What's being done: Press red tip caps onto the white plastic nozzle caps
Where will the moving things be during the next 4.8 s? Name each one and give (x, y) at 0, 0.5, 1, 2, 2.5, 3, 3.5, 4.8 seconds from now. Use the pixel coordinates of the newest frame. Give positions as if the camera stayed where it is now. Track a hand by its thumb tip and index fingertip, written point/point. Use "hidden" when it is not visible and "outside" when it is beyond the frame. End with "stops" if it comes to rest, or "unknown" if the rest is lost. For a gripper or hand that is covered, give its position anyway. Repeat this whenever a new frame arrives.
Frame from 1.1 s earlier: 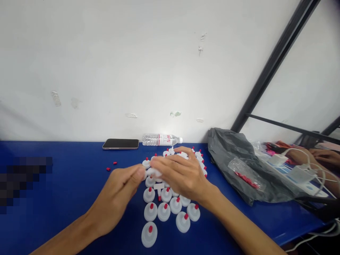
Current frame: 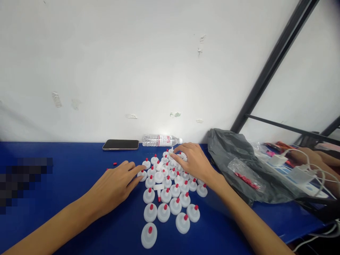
white nozzle cap: (142, 175) (156, 174) (154, 177) (181, 153) hidden hidden hidden hidden
white nozzle cap: (149, 236) (149, 236) (149, 236) (149, 236) (155, 211) (152, 183) (182, 148) hidden
white nozzle cap: (150, 213) (150, 213) (150, 213) (150, 213) (150, 213) (150, 213) (150, 213) (153, 185)
left hand: (138, 173)/(144, 168) (145, 177)/(150, 175) (146, 177)/(139, 191) (143, 186)/(140, 196) (149, 203)/(145, 218) (142, 183)/(138, 197) (133, 176)/(128, 186) (142, 183)/(141, 199)
right hand: (170, 154)/(173, 155) (150, 185)/(151, 162) (151, 182)/(153, 169) (175, 150)/(177, 155) (167, 163)/(164, 161) (143, 194)/(145, 179) (177, 148)/(180, 148) (144, 193)/(143, 184)

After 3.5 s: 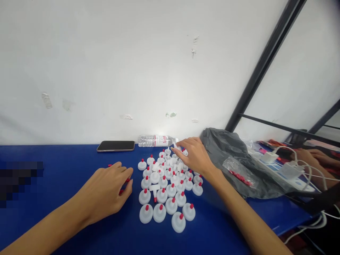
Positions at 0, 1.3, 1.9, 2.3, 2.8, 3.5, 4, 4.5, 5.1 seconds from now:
white nozzle cap: (146, 213) (148, 186) (171, 152) hidden hidden hidden hidden hidden hidden
white nozzle cap: (144, 197) (144, 197) (144, 197) (145, 193) (156, 179) (175, 153) (172, 152) hidden hidden
white nozzle cap: (155, 188) (155, 188) (155, 188) (155, 188) (155, 188) (155, 188) (155, 188) (155, 191) (153, 176)
left hand: (129, 178)/(123, 188) (137, 184)/(136, 201) (133, 182)/(131, 188) (144, 187)/(146, 192) (145, 184)/(143, 186) (138, 167)/(122, 189) (138, 184)/(143, 184) (149, 189)/(153, 189) (146, 175)/(144, 174)
right hand: (173, 149)/(176, 148) (139, 194)/(138, 185) (168, 154)/(170, 150) (159, 162)/(158, 160) (146, 187)/(143, 168) (168, 155)/(166, 150) (169, 155)/(171, 150) (165, 156)/(165, 158) (151, 180)/(146, 169)

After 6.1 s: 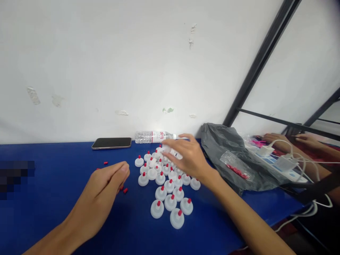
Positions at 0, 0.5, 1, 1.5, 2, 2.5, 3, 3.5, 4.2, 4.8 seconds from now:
white nozzle cap: (143, 180) (143, 180) (146, 180) (151, 174) (167, 150) (168, 154) hidden hidden hidden hidden
left hand: (128, 165)/(115, 186) (132, 177)/(135, 177) (141, 178)/(142, 181) (140, 177)/(142, 176) (127, 160)/(112, 185) (132, 176)/(133, 181) (134, 175)/(135, 180) (137, 172)/(135, 174) (136, 172)/(135, 180) (136, 173)/(128, 190)
right hand: (162, 153)/(160, 146) (167, 152)/(168, 145) (153, 166)/(152, 155) (144, 183)/(142, 168) (163, 153)/(160, 150) (159, 159)/(158, 154) (145, 179)/(141, 171) (144, 180)/(141, 171) (139, 184)/(140, 169) (139, 183)/(139, 169)

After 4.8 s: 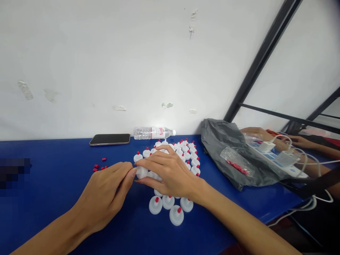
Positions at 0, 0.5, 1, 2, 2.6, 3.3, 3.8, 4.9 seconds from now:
white nozzle cap: (141, 172) (170, 136) (162, 146) hidden hidden hidden hidden hidden
white nozzle cap: hidden (150, 159) (150, 159) (149, 160) (143, 168) (142, 160) (167, 149) hidden
white nozzle cap: (138, 157) (138, 157) (138, 157) (138, 157) (138, 157) (138, 157) (138, 157) (131, 170)
left hand: (133, 169)/(125, 187) (119, 153)/(105, 176) (129, 168)/(126, 175) (130, 169)/(126, 178) (138, 171)/(134, 173) (133, 159)/(120, 181) (129, 172)/(129, 176) (132, 165)/(136, 163)
right hand: (136, 180)/(137, 166) (167, 140)/(165, 133) (159, 151)/(159, 144) (153, 161)/(147, 160) (146, 170)/(137, 169) (146, 163)/(140, 159) (164, 150)/(162, 146) (158, 152)/(156, 153)

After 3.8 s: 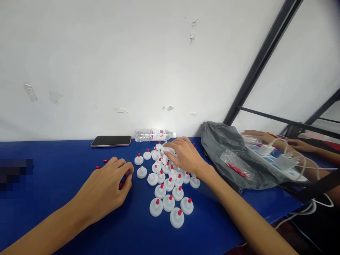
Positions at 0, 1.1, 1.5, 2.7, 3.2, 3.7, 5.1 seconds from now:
white nozzle cap: (139, 160) (133, 172) (150, 172) (175, 147) hidden hidden hidden
white nozzle cap: hidden hidden hidden (153, 157) (153, 157) (153, 157) (141, 166)
left hand: (130, 173)/(130, 177) (134, 166)/(137, 165) (140, 171)/(143, 169) (133, 169)/(137, 174) (135, 171)/(139, 173) (134, 171)/(138, 173) (139, 158)/(133, 166)
right hand: (165, 152)/(163, 148) (159, 154)/(157, 155) (141, 180)/(140, 165) (169, 145)/(174, 151) (157, 156)/(152, 150) (154, 156)/(150, 154) (133, 176)/(136, 161)

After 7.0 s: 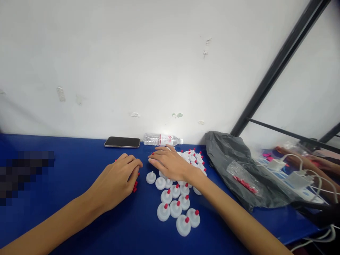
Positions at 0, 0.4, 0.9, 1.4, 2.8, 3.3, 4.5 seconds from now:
white nozzle cap: (153, 162) (151, 165) (164, 151) hidden hidden hidden hidden
white nozzle cap: hidden hidden hidden (159, 161) (153, 169) (161, 154) hidden
left hand: (139, 165)/(142, 170) (144, 167)/(140, 171) (136, 153)/(124, 174) (138, 167)/(141, 171) (147, 169)/(145, 177) (140, 165)/(131, 186) (151, 175)/(152, 164)
right hand: (150, 162)/(148, 160) (150, 169)/(141, 163) (162, 154)/(157, 146) (153, 166)/(154, 159) (148, 177)/(145, 164) (161, 157)/(156, 157) (156, 165)/(157, 163)

